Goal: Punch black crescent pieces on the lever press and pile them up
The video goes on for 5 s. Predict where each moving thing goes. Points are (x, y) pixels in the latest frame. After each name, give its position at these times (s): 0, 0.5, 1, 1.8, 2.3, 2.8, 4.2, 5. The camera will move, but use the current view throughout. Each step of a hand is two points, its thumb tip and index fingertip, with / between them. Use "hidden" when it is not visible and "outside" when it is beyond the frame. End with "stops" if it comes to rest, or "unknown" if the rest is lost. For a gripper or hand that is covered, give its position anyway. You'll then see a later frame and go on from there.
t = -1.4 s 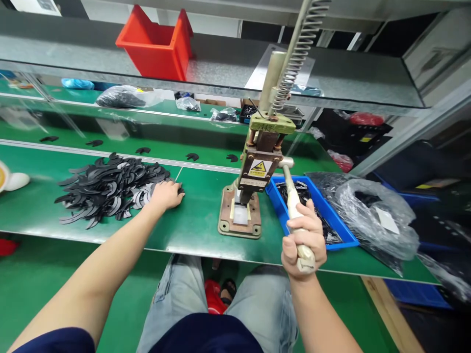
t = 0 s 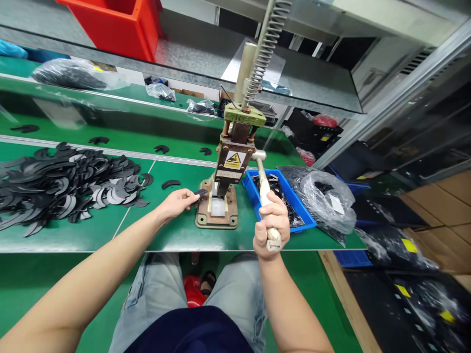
tape-wrapped press lever: (266, 196) (267, 197) (266, 195) (267, 195) (266, 195) (266, 195) (265, 196) (297, 146)
black crescent piece: (201, 193) (213, 193) stops
black crescent piece with grey back: (171, 183) (171, 183) (171, 183) (180, 189) (185, 193) (194, 199) (209, 189) (207, 200)
left hand: (202, 197)/(192, 199) (219, 193)/(209, 196) (222, 197)/(217, 197) (175, 193)/(178, 184) (185, 199)/(185, 191) (199, 191)/(194, 197) (215, 194)/(208, 196) (215, 193)/(211, 196)
right hand: (259, 222)/(261, 225) (258, 223)/(261, 226) (259, 223)/(262, 226) (259, 221)/(262, 224) (258, 221)/(262, 224) (259, 221)/(262, 223) (259, 223)/(262, 225) (313, 156)/(320, 122)

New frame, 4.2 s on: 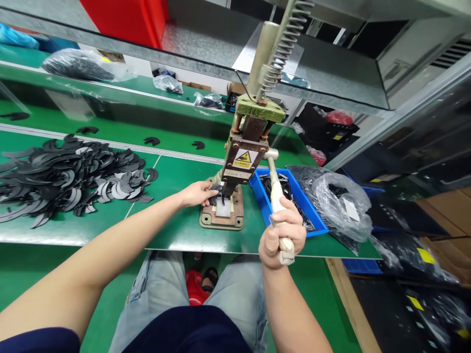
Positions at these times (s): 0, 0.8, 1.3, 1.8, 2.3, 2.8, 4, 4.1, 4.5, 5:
tape-wrapped press lever: (278, 201) (325, 147) (329, 155) stops
black crescent piece: (223, 196) (221, 196) (219, 234) (226, 248) (214, 242) (213, 249) (227, 241) (236, 230) hidden hidden
black crescent piece with grey back: (216, 189) (214, 200) (207, 225) (213, 239) (206, 242) (210, 252) (227, 246) (235, 234) hidden hidden
thin black clip strip: hidden hidden (225, 231) (231, 241) hidden hidden hidden hidden hidden hidden
left hand: (221, 194)/(214, 195) (221, 192)/(216, 196) (218, 223)/(207, 228) (226, 236)/(216, 240) (216, 225)/(206, 227) (219, 231)/(203, 238) (215, 229)/(208, 237) (207, 224)/(198, 235) (206, 242)/(199, 249) (205, 240)/(198, 247)
right hand: (271, 231)/(273, 233) (346, 161)/(358, 119) (215, 232)/(219, 225) (220, 240)/(223, 238) (222, 239)/(220, 236) (221, 245)/(219, 240) (243, 231)/(240, 230) (249, 224)/(247, 222) (278, 170)/(276, 171) (281, 177)/(284, 175)

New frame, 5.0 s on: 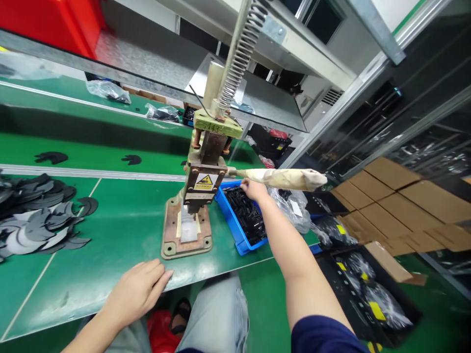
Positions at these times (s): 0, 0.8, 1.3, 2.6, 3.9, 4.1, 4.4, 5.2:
tape-wrapped press lever: (276, 177) (276, 177) (276, 177) (276, 177) (279, 182) (273, 193) (244, 221) (240, 218)
thin black clip strip: hidden hidden hidden (209, 276) (184, 209) (183, 209) (180, 207) hidden
left hand: (169, 272)/(160, 284) (171, 277)/(159, 285) (172, 276)/(157, 286) (186, 293)/(187, 278) (173, 220)/(177, 217) (176, 219)/(183, 218) (179, 219)/(186, 218) (51, 221)/(28, 213)
right hand: (240, 187)/(243, 185) (247, 224)/(245, 216) (243, 229)/(244, 221) (217, 279)/(216, 265) (282, 202)/(285, 158) (268, 201)/(267, 187) (240, 244)/(242, 248) (233, 243)/(237, 247)

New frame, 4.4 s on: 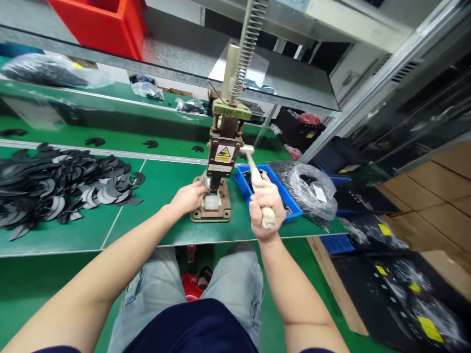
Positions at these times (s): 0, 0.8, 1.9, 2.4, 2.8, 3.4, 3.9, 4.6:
black crescent piece: hidden hidden (201, 191) (209, 188) (215, 186) (211, 186) (207, 188) (207, 188)
left hand: (206, 193)/(211, 193) (123, 186)/(110, 180) (203, 192)/(199, 185) (215, 189)/(204, 189) (214, 189)/(206, 190) (216, 187)/(214, 188) (124, 197)/(118, 197) (135, 199)/(130, 204)
right hand: (254, 201)/(256, 205) (249, 204)/(252, 207) (248, 208)/(252, 208) (248, 209)/(253, 209) (249, 209)/(253, 209) (249, 206)/(255, 207) stops

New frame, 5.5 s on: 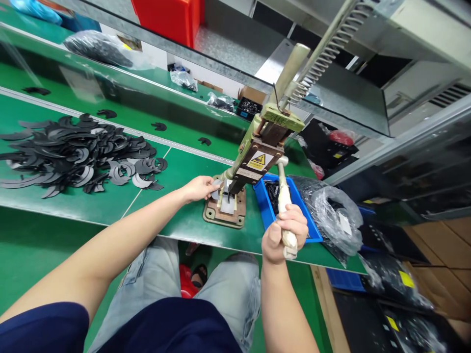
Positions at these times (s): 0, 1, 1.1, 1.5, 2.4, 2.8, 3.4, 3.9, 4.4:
tape-wrapped press lever: (285, 201) (286, 201) (285, 202) (341, 163) (343, 168) stops
black crescent piece: (230, 194) (230, 194) (230, 194) (224, 195) (227, 232) (226, 225) (235, 237) (278, 196) hidden
black crescent piece with grey back: (219, 183) (221, 190) (222, 190) (217, 196) (216, 227) (218, 227) (223, 236) (268, 196) hidden
left hand: (224, 187)/(214, 190) (229, 192)/(220, 191) (229, 192)/(220, 192) (226, 190)/(214, 193) (225, 221)/(212, 225) (223, 223)/(209, 227) (229, 232)/(224, 232) (213, 243)/(206, 245) (212, 241)/(204, 244)
right hand: (275, 223)/(279, 226) (276, 224)/(280, 228) (277, 224)/(281, 227) (333, 178)/(360, 155) (223, 228)/(222, 227) (225, 231)/(222, 229) (233, 238)/(230, 233) (280, 193)/(276, 192) unknown

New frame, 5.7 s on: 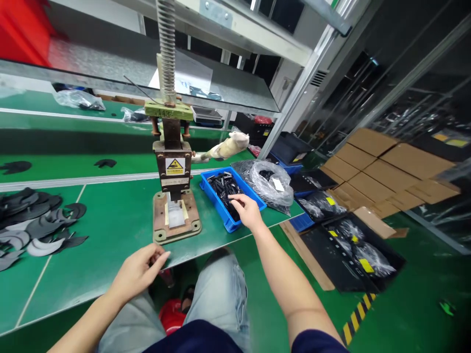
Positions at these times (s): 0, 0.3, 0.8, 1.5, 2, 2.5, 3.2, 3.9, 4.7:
tape-wrapped press lever: (224, 149) (224, 149) (224, 149) (220, 155) (211, 191) stops
black crescent piece: hidden hidden hidden hidden hidden (63, 239) (109, 219) (165, 201) (168, 203)
thin black clip strip: (230, 199) (199, 236) (182, 252) (169, 198) (167, 197) hidden hidden hidden hidden
left hand: (168, 256)/(163, 261) (179, 253)/(180, 244) (177, 261)/(182, 252) (163, 208)/(169, 207) (160, 209)/(168, 206) (58, 246)/(44, 233) (112, 224)/(116, 211) (173, 201)/(163, 205) (177, 202)/(174, 203)
right hand: (232, 200)/(228, 198) (205, 235)/(199, 231) (190, 249)/(184, 245) (211, 168)/(219, 147) (206, 215)/(210, 216) stops

